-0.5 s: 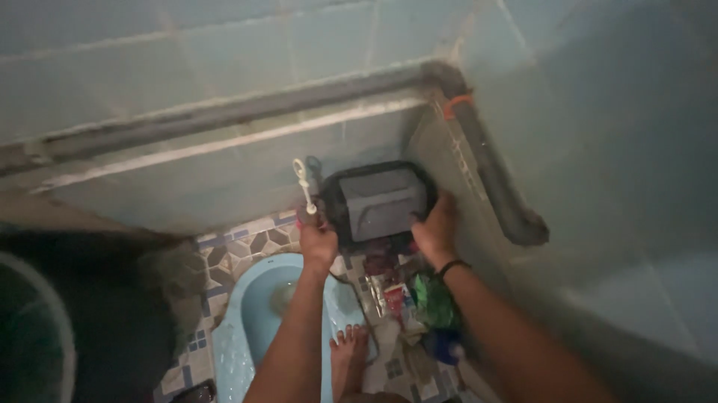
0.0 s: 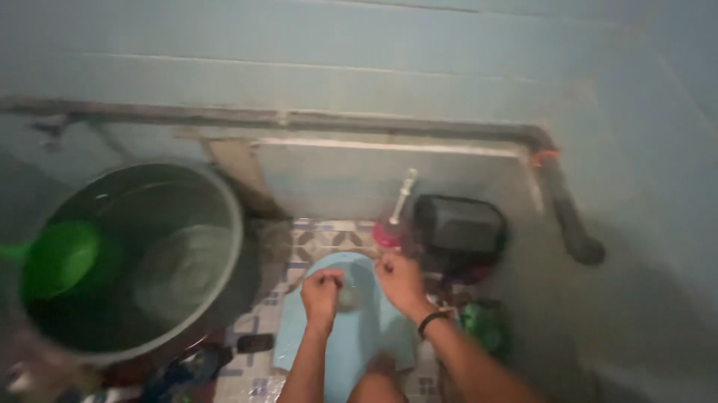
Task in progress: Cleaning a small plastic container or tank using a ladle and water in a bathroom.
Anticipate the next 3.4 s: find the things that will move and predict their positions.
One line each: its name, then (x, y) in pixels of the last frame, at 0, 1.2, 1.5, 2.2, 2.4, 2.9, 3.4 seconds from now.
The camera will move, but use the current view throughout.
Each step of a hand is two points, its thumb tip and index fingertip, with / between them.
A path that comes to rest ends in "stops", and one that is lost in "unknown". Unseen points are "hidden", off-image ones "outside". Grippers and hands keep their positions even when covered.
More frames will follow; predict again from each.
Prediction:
green plastic ladle: (58, 259) (58, 259) (58, 259) (58, 259) (50, 235) (136, 245) (180, 258)
left hand: (329, 276)/(339, 275) outside (184, 399)/(190, 398) (119, 341)/(100, 358) (111, 344)/(88, 361) (106, 345)/(85, 363) (107, 343)/(71, 365)
right hand: (381, 263)/(382, 267) (149, 309)/(156, 320) outside (66, 271)/(23, 219) (73, 275)/(33, 228) (117, 292)/(125, 288) (172, 301)/(182, 297)

